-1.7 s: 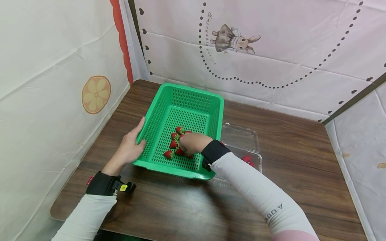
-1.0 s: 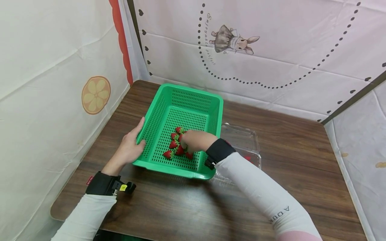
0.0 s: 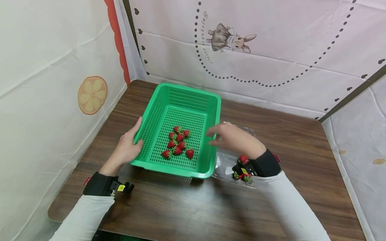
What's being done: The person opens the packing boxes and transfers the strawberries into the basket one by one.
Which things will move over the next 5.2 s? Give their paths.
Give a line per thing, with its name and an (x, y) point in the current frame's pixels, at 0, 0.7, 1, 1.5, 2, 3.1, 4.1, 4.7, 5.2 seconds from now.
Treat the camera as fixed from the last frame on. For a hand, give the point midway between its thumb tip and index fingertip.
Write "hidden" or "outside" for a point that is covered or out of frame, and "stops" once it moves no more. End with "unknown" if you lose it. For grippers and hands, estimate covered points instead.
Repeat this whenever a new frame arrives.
red strawberry: hidden (237, 167) (237, 167) (237, 167) (236, 167) (235, 158) (230, 141) (207, 139) (197, 139)
right hand: (200, 141) (230, 153) (231, 163) (230, 166) (227, 167) (225, 160) (219, 145) (196, 141) (186, 141)

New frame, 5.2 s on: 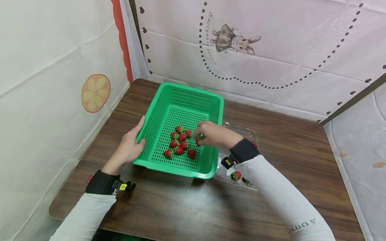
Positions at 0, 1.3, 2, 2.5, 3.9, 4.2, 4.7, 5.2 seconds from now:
red strawberry: (199, 141) (191, 144) stops
right hand: (188, 142) (187, 136) (182, 139) (184, 137) (225, 166) (227, 171) (227, 175) (226, 175)

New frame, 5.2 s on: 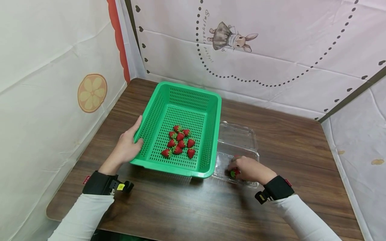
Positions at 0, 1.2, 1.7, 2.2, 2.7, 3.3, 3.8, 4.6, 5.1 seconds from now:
red strawberry: (235, 173) (230, 142) (216, 139) (199, 138) (188, 140) (183, 144) (183, 147) (183, 150) (184, 150)
right hand: (224, 173) (220, 147) (207, 142) (191, 140) (178, 143) (178, 149) (178, 149) (176, 148) (181, 145)

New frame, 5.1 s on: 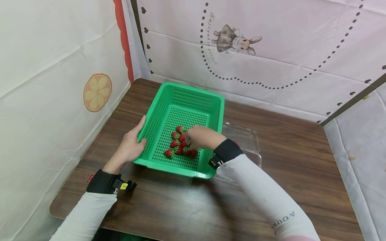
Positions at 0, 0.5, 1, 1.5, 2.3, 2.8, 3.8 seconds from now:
red strawberry: (240, 163) (240, 163) (240, 163) (240, 163) (239, 162) (239, 162) (234, 153)
right hand: (184, 146) (191, 144) (208, 149) (230, 156) (233, 165) (232, 166) (226, 156)

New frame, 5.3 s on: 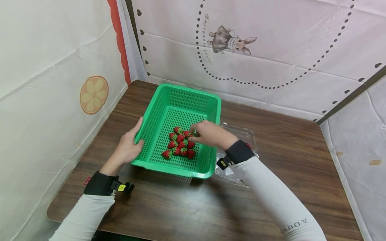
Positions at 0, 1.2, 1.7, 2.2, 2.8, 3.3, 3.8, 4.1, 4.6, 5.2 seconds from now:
red strawberry: (195, 135) (179, 142) stops
right hand: (182, 138) (172, 144) (169, 140) (176, 140) (197, 140) (224, 151) (236, 157) (239, 163) stops

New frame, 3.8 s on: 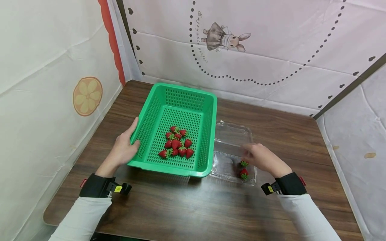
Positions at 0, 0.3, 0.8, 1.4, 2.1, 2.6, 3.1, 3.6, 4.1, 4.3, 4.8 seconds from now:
red strawberry: (244, 163) (244, 163) (244, 162) (243, 163) (242, 161) (237, 155) (227, 143) (211, 136) (199, 133) (194, 133) (187, 135)
right hand: (233, 155) (236, 161) (235, 162) (234, 162) (232, 163) (226, 157) (218, 147) (201, 138) (189, 136) (185, 135) (178, 137)

